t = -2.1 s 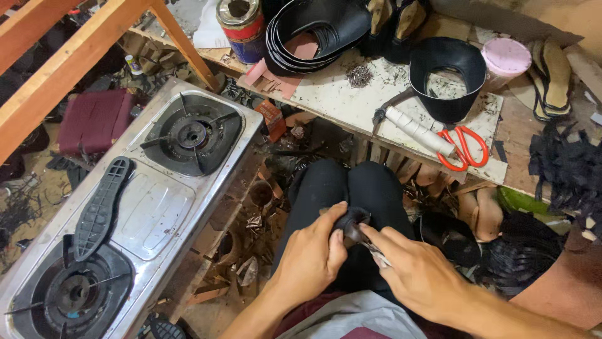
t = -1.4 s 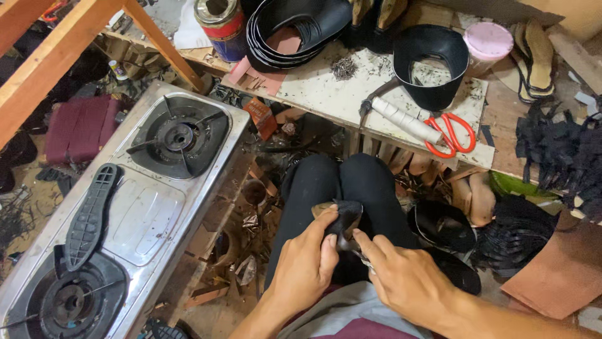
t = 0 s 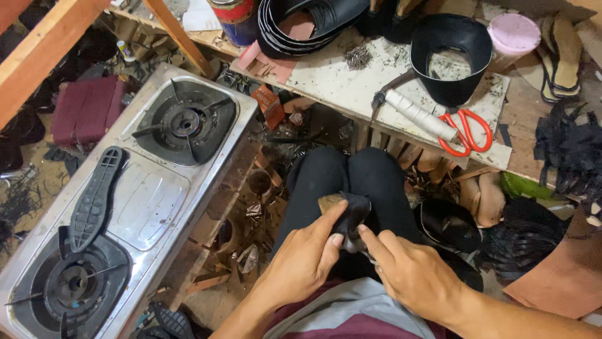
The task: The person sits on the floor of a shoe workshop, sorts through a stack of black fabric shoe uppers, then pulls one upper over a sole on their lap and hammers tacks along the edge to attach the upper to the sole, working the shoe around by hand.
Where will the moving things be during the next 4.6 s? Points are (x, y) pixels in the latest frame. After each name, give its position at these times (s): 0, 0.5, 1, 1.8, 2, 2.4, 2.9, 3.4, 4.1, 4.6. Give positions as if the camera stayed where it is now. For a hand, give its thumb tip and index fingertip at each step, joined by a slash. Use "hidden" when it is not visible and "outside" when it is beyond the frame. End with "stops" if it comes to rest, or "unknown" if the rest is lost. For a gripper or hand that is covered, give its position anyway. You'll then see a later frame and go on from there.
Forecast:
black shoe upper on wooden last: (346, 218) (349, 222) (348, 225) (345, 230) (349, 232) (343, 231) (341, 228) (334, 223) (321, 253) (358, 213)
pincers with white-wrapped handles: (367, 252) (366, 260) (364, 269) (359, 287) (363, 288) (352, 285) (357, 282) (373, 269) (363, 284) (351, 280)
left hand: (338, 239)/(341, 203) (335, 243)/(339, 211) (336, 255)/(340, 227) (327, 267)/(332, 237) (333, 272)/(339, 241) (325, 261)/(331, 235) (326, 265)/(329, 241) (316, 244)/(318, 226) (292, 218)/(301, 225) (351, 145)/(369, 167)
right hand: (378, 263)/(362, 224) (373, 274)/(360, 235) (366, 285)/(356, 249) (357, 300)/(352, 286) (369, 307)/(361, 290) (352, 296)/(345, 272) (358, 292)/(359, 293) (357, 273)/(352, 259) (366, 254)/(367, 236) (408, 124)/(410, 105)

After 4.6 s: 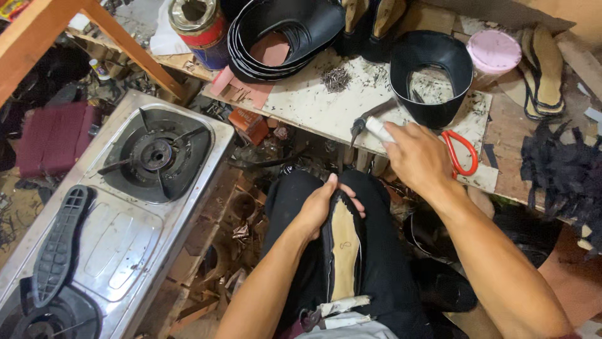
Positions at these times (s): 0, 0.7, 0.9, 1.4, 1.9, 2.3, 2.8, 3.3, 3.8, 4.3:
black shoe upper on wooden last: (343, 245) (343, 246) (343, 247) (343, 246) (343, 246) (343, 248) (342, 246) (344, 253) (330, 275) (325, 271)
hammer with white-wrapped handle: (384, 133) (437, 264) (420, 249) (462, 230) (378, 205) (395, 213) (395, 219) (409, 232) (388, 237) (392, 132)
left hand: (333, 173)/(352, 195) (339, 176)/(354, 198) (339, 176)/(354, 198) (335, 173)/(354, 198) (329, 171)/(359, 198) (329, 171)/(356, 197) (330, 171)/(356, 198) (324, 188)/(352, 200) (309, 220)/(337, 235) (293, 221)/(325, 229)
right hand: (389, 151)/(391, 130) (406, 268)/(404, 265) (394, 264)/(395, 250) (417, 230)/(418, 208) (379, 226)/(380, 209) (386, 236)/(386, 217) (392, 232)/(388, 220) (409, 255)/(410, 234) (393, 253)/(389, 235) (402, 151)/(400, 126)

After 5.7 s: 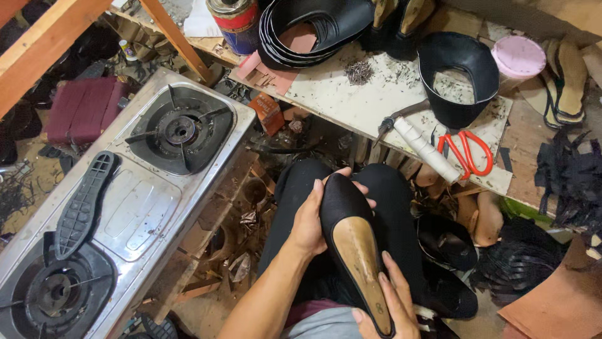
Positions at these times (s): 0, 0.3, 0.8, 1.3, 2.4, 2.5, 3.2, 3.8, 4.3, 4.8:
black shoe upper on wooden last: (356, 250) (351, 263) (361, 270) (356, 265) (340, 256) (342, 260) (371, 285) (370, 276) stops
pincers with white-wrapped handles: (423, 313) (423, 313) (423, 313) (423, 313) (394, 310) (405, 296) (435, 289) (420, 261) (432, 283) (431, 274)
left hand: (317, 178)/(351, 169) (318, 192)/(347, 197) (367, 291)/(362, 214) (364, 274)/(362, 211) (331, 221)/(339, 200) (326, 204)/(344, 205) (375, 224)/(382, 234) (382, 263)/(376, 210) (377, 263)/(380, 220) (347, 259)/(358, 216)
right hand: (355, 310)/(383, 271) (370, 333)/(395, 305) (369, 271)/(374, 215) (368, 266)/(363, 226) (397, 323)/(396, 294) (412, 313)/(413, 288) (427, 302)/(408, 258) (429, 285)/(412, 234) (412, 283)/(406, 285) (419, 282)/(417, 288)

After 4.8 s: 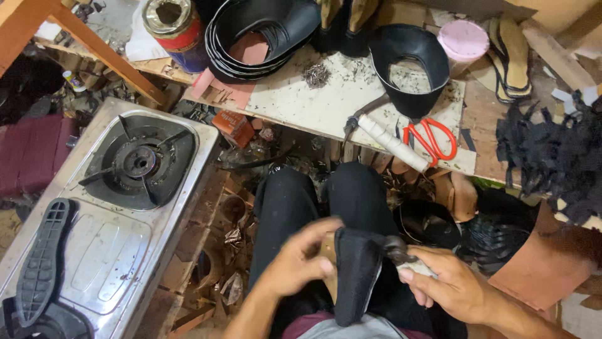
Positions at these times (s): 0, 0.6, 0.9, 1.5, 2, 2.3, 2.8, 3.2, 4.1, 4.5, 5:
black shoe upper on wooden last: (353, 271) (321, 237) (123, 161) (96, 150) (295, 198) (326, 199) (329, 202) (333, 196) stops
pincers with white-wrapped handles: (410, 263) (403, 259) (381, 255) (381, 248) (358, 255) (341, 244) (335, 253) (341, 242) (350, 225) (363, 216) (361, 217)
left hand: (330, 262)/(336, 216) (318, 284)/(311, 235) (172, 203)/(116, 179) (118, 197)/(60, 152) (263, 236)/(257, 202) (295, 217)/(299, 199) (305, 242)/(306, 218) (311, 228)/(317, 206) (323, 215)/(328, 193) (328, 211)/(331, 188) (334, 200)/(334, 183)
right hand: (404, 269)/(403, 275) (403, 265)/(391, 248) (366, 252)/(366, 250) (361, 243)/(362, 237) (353, 271)/(347, 249) (340, 252)/(331, 243) (341, 265)/(327, 232) (346, 255)/(331, 223) (360, 234)/(350, 206) (364, 229)/(354, 205) (369, 226)/(360, 201)

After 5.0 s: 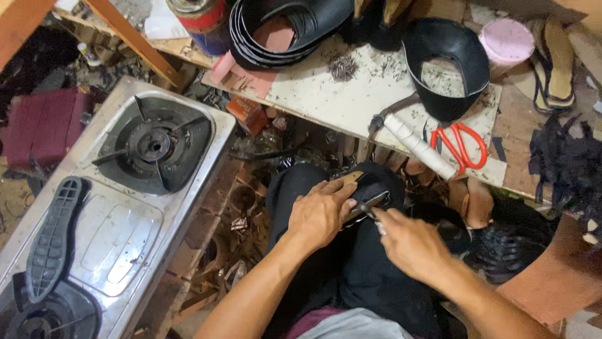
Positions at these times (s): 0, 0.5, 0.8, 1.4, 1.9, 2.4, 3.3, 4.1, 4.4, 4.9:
black shoe upper on wooden last: (353, 198) (351, 201) (347, 203) (343, 201) (341, 200) (342, 202) (345, 211) (349, 209) stops
pincers with white-wrapped handles: (376, 222) (379, 218) (372, 220) (381, 239) (347, 232) (336, 237) (364, 262) (352, 248) (361, 251) (377, 234)
left hand: (351, 203)/(352, 185) (347, 208)/(351, 182) (333, 208)/(338, 190) (318, 224)/(320, 196) (316, 232)/(317, 192) (311, 238)/(319, 192) (316, 246)/(318, 214) (329, 236)/(333, 205) (336, 231)/(342, 204) (340, 221)/(344, 189)
right hand: (385, 233)/(378, 206) (376, 227)/(382, 224) (372, 227)/(382, 232) (365, 237)/(366, 229) (340, 238)/(349, 236) (336, 245)/(349, 249) (361, 269)/(358, 265) (356, 259)/(355, 236) (358, 254)/(350, 245) (381, 247)/(374, 222)

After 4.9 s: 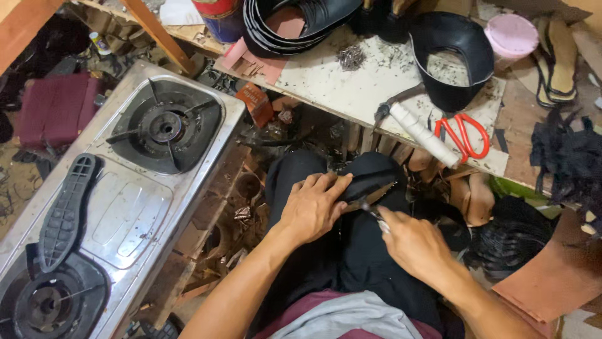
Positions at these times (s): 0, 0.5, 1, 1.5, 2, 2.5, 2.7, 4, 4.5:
black shoe upper on wooden last: (352, 193) (360, 188) (345, 185) (350, 183) (357, 184) (372, 198) (372, 200) (316, 206) (124, 127)
pincers with white-wrapped handles: (378, 219) (394, 222) (376, 203) (381, 207) (383, 221) (385, 265) (384, 263) (412, 142) (387, 214)
left hand: (342, 206)/(348, 175) (346, 203)/(351, 171) (303, 200)/(307, 180) (306, 198)/(311, 179) (327, 223)/(318, 174) (343, 250)/(365, 207) (344, 251)/(367, 212) (314, 237)/(290, 197) (151, 171)/(80, 113)
right hand: (382, 232)/(376, 208) (379, 217)/(384, 214) (373, 213)/(380, 214) (377, 212)/(377, 210) (378, 226)/(376, 234) (387, 275)/(375, 261) (390, 277)/(365, 250) (414, 146)/(407, 147) (384, 216)/(379, 209)

